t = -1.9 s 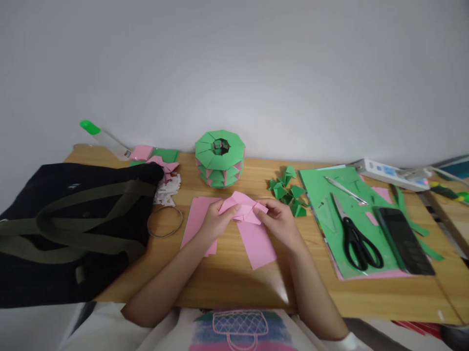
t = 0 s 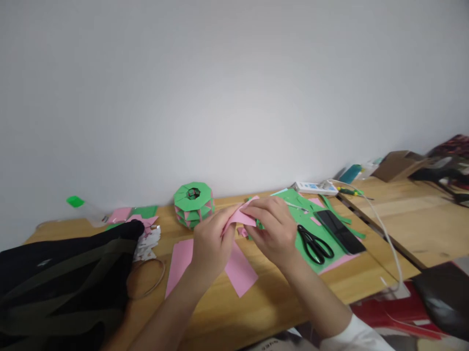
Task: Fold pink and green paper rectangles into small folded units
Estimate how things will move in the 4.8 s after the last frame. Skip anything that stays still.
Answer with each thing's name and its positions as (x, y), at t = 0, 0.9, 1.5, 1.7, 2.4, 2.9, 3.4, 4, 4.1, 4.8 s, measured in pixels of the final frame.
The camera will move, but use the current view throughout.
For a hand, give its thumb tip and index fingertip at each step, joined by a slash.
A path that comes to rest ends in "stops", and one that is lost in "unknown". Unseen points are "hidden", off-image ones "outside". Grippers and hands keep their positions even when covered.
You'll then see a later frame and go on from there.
folded pink paper unit: (243, 214) (235, 204) (235, 204) (236, 205) (242, 201) (243, 205) (242, 210) (241, 212) stops
left hand: (229, 220)/(244, 206) (238, 223)/(239, 194) (232, 201)/(235, 198) (230, 201)/(233, 200) (231, 200)/(234, 201) (232, 205)/(236, 205) (234, 207)/(238, 209) (237, 205)/(240, 209) (236, 206)/(238, 210) (235, 210)/(241, 217)
right hand: (245, 214)/(240, 213) (240, 205)/(232, 199) (239, 206)/(233, 205) (237, 208)/(235, 205) (244, 200)/(245, 183) (246, 213)/(252, 175) (250, 207)/(246, 198) (247, 208)/(246, 207) (246, 207)/(245, 209) (248, 213)/(245, 214)

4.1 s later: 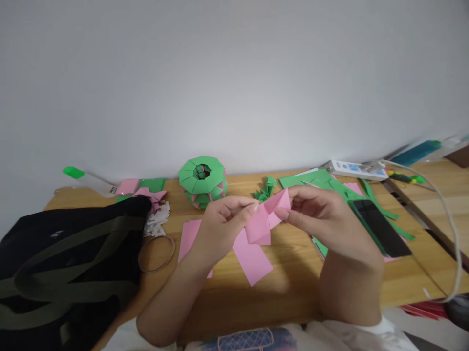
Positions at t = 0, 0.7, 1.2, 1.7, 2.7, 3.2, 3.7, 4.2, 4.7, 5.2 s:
folded pink paper unit: (267, 215) (269, 220) (271, 225) (263, 218) (240, 262) (244, 242) (248, 240) (236, 241) hidden hidden
thin roll of double-sided tape: (156, 253) (156, 253) (156, 253) (156, 253) (156, 253) (156, 253) (157, 251) (160, 268) (214, 257) (227, 259)
left hand: (260, 205)/(262, 208) (258, 210)/(265, 220) (262, 214)/(267, 223) (258, 211)/(262, 217) (237, 260)/(227, 262) (207, 241)/(207, 245) (169, 250)/(171, 252) (176, 263)/(178, 267) (228, 254)/(229, 232) (236, 243)/(241, 236)
right hand: (277, 211)/(273, 210) (278, 220)/(274, 218) (276, 219)/(283, 229) (273, 207)/(278, 215) (242, 255)/(248, 264) (243, 240)/(247, 249) (247, 241)/(248, 237) (227, 257)/(220, 239) (234, 240)/(226, 239) (240, 250)/(231, 253)

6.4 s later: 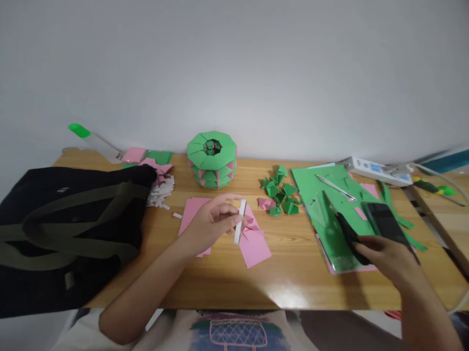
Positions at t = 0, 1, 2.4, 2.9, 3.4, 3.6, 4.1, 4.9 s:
thin roll of double-sided tape: (231, 218) (219, 219) (162, 221) (156, 222) stops
black-handled scissors: (350, 235) (301, 250) hidden (340, 227) (343, 231) stops
left hand: (244, 217)/(245, 202) (232, 221)/(237, 202) (169, 221)/(170, 201) (202, 217)/(205, 210) (251, 227)/(257, 227) (253, 226)/(257, 223) (248, 227)/(254, 225) (241, 221)/(247, 215)
right hand: (353, 240)/(356, 242) (301, 264)/(300, 259) unknown

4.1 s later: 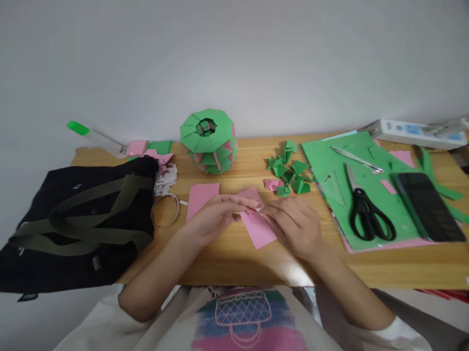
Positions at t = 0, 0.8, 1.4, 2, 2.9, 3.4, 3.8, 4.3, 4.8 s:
small white piece of tape: (259, 208) (266, 202) (287, 201) (295, 202) stops
left hand: (250, 210)/(256, 207) (242, 204)/(249, 198) (236, 222)/(243, 214) (237, 228)/(247, 218) (246, 237)/(257, 226) (244, 233)/(257, 224) (241, 233)/(255, 226) (244, 237)/(260, 219) (243, 236)/(259, 219)
right hand: (264, 213)/(261, 213) (275, 201)/(274, 205) (294, 203)/(288, 199) (298, 209)/(305, 218) (259, 215)/(260, 213) (258, 215)/(258, 207) (258, 215)/(257, 209) (262, 214)/(259, 213) (263, 219)/(254, 214)

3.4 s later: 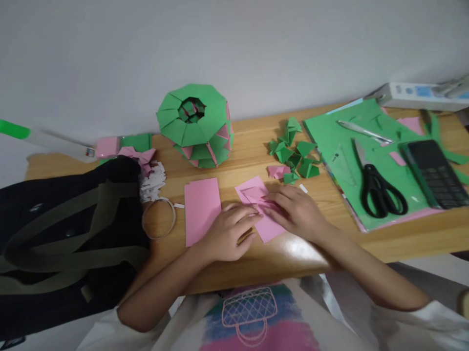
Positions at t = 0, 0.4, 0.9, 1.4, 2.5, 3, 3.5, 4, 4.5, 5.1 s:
folded pink paper unit: (256, 200) (256, 199) (256, 200) (256, 200) (257, 204) (256, 206) (252, 207) (250, 207) (251, 211) (255, 213)
left hand: (253, 230)/(267, 219) (251, 231)/(266, 222) (254, 234)/(270, 213) (253, 234)/(269, 214) (252, 232)/(265, 213) (249, 238)/(263, 219) (249, 232)/(258, 216) (250, 231)/(258, 215) (248, 235)/(258, 222) (246, 236)/(261, 224)
right hand: (266, 209)/(264, 199) (267, 209)/(263, 201) (271, 207)/(266, 206) (272, 212)/(263, 209) (273, 224)/(260, 219) (269, 226)/(255, 218) (261, 217)/(259, 218) (263, 222)/(258, 220) (263, 220)/(255, 215) (263, 222)/(259, 220)

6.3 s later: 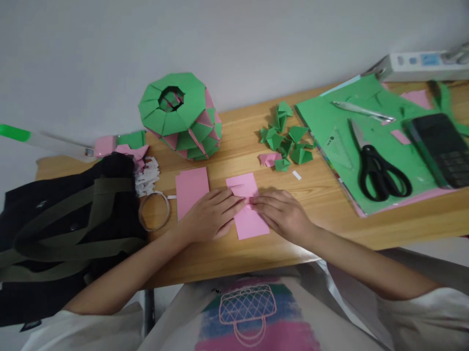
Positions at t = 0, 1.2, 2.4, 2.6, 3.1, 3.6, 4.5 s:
left hand: (234, 218)/(245, 202) (234, 218)/(244, 203) (222, 214)/(240, 204) (222, 214)/(238, 205) (229, 208)/(239, 202) stops
right hand: (258, 210)/(250, 208) (251, 211)/(246, 200) (248, 208)/(250, 202) (248, 209)/(247, 201) (254, 210)/(244, 199) (257, 211)/(246, 199) (262, 221)/(250, 201)

